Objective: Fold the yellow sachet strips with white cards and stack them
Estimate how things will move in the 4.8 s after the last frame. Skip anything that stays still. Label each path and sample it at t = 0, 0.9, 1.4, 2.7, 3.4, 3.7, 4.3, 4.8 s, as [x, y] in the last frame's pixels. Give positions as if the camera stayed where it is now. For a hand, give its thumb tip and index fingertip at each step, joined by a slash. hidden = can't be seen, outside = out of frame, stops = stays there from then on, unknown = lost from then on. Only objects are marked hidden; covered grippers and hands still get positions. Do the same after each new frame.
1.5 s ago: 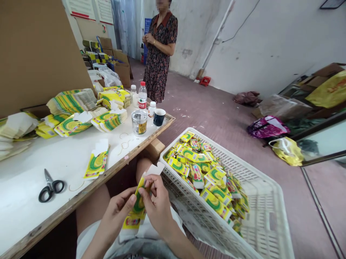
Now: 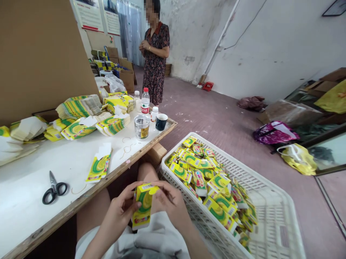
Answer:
yellow and green carton: [143, 205] [155, 195] hidden hidden hidden hidden hidden hidden
yellow and green carton: [99, 165] [99, 165] [99, 165] [107, 174] [135, 204] [136, 196] [141, 211] [142, 204]
left hand: [140, 199]/[142, 183] [147, 194]/[143, 174] [101, 163]/[84, 156] [104, 168]/[100, 168] [138, 195]/[145, 188] [135, 189]/[139, 187] [139, 209]/[137, 192] [141, 199]/[144, 183]
right hand: [155, 191]/[150, 186] [167, 182]/[168, 177] [163, 183]/[163, 182] [137, 193]/[138, 175] [143, 189]/[144, 182] [145, 187]/[142, 195] [147, 194]/[145, 196] [148, 193]/[147, 181]

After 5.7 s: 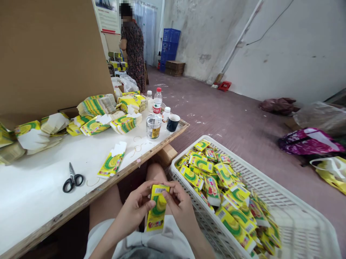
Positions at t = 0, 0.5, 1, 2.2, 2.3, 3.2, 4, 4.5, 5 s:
yellow and green carton: [157, 207] [162, 187] hidden hidden hidden hidden hidden hidden hidden
yellow and green carton: [111, 162] [111, 162] [111, 162] [113, 160] [113, 159] [133, 183] [138, 198] [144, 197] [144, 210]
left hand: [158, 202]/[160, 184] [159, 186]/[153, 173] [149, 188]/[144, 173] [111, 165]/[108, 161] [111, 164]/[106, 161] [132, 188]/[133, 186] [139, 187]/[142, 181] [140, 196]/[139, 171] [143, 208]/[145, 180]
right hand: [164, 191]/[162, 186] [158, 196]/[164, 178] [186, 164]/[191, 160] [159, 174]/[154, 174] [155, 176]/[151, 174] [141, 192]/[140, 176] [146, 189]/[143, 191] [154, 191]/[154, 174] [155, 191]/[152, 194]

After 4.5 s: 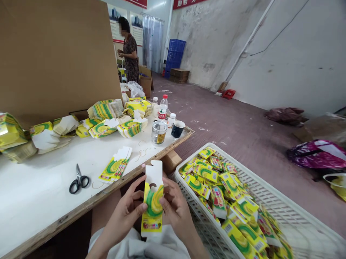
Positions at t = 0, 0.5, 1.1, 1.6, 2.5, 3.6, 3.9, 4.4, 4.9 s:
yellow and green carton: [153, 202] [154, 215] [153, 213] [155, 214] [155, 206] hidden hidden hidden hidden
yellow and green carton: [114, 167] [114, 167] [114, 167] [114, 167] [114, 167] [117, 164] [115, 166] [145, 188] [154, 214]
left hand: [148, 202]/[146, 176] [150, 214]/[152, 185] [150, 212]/[152, 188] [152, 207]/[153, 187] [153, 202]/[154, 184] [114, 169]/[106, 162] [111, 167]/[105, 164] [146, 194]/[149, 186] [152, 208]/[157, 197]
right hand: [162, 197]/[161, 180] [162, 198]/[159, 200] [163, 196]/[160, 202] [168, 196]/[159, 190] [160, 195]/[160, 184] [192, 173]/[191, 172] [179, 175]/[176, 173] [147, 192]/[141, 180] [151, 194]/[152, 188]

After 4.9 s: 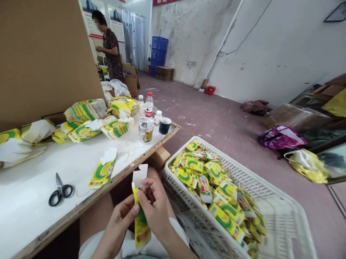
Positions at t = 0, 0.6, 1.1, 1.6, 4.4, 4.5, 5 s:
yellow and green carton: [141, 210] [147, 198] [154, 211] [149, 208] hidden hidden hidden
yellow and green carton: [103, 170] [103, 170] [103, 170] [103, 170] [140, 205] [143, 208] [141, 202]
left hand: [141, 205]/[146, 194] [140, 199]/[133, 179] [146, 208]/[143, 185] [147, 203]/[147, 188] [145, 215]/[140, 199] [145, 210]/[144, 199] [144, 204]/[144, 194]
right hand: [139, 192]/[139, 186] [151, 194]/[152, 179] [158, 190]/[156, 184] [152, 199]/[151, 187] [144, 199]/[144, 185] [143, 198]/[146, 186] [148, 193]/[147, 190]

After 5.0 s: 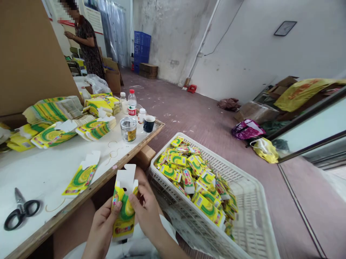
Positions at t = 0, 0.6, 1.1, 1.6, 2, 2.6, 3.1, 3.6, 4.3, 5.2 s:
yellow and green carton: [124, 205] [128, 213] [132, 201] [134, 208] [137, 209] hidden hidden hidden hidden hidden
yellow and green carton: [81, 177] [81, 177] [81, 177] [81, 177] [81, 177] [81, 177] [86, 172] [97, 185] [128, 204] [141, 214]
left hand: [126, 206]/[127, 197] [125, 210]/[124, 194] [128, 197]/[127, 178] [133, 200]/[134, 184] [136, 199]/[135, 185] [93, 181]/[84, 170] [83, 174]/[72, 169] [92, 181]/[89, 177] [131, 198]/[137, 193] [137, 211]/[133, 186]
right hand: [130, 195]/[130, 191] [135, 200]/[133, 191] [146, 178]/[143, 174] [138, 200]/[135, 185] [143, 193]/[140, 186] [174, 169]/[171, 162] [170, 173]/[167, 168] [131, 192]/[126, 178] [135, 191]/[138, 180] [148, 190]/[146, 187]

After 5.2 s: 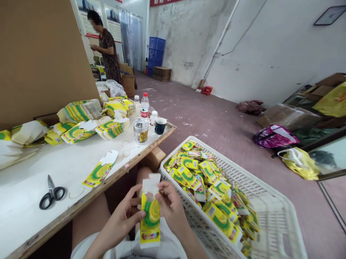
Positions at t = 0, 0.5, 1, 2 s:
yellow and green carton: [150, 214] [150, 212] [154, 206] hidden
left hand: [146, 210]/[144, 185] [148, 206]/[151, 188] [153, 198]/[153, 181] [140, 188]/[138, 180]
right hand: [158, 191]/[155, 188] [155, 199]/[152, 191] [159, 191]/[156, 186] [208, 148]/[212, 147]

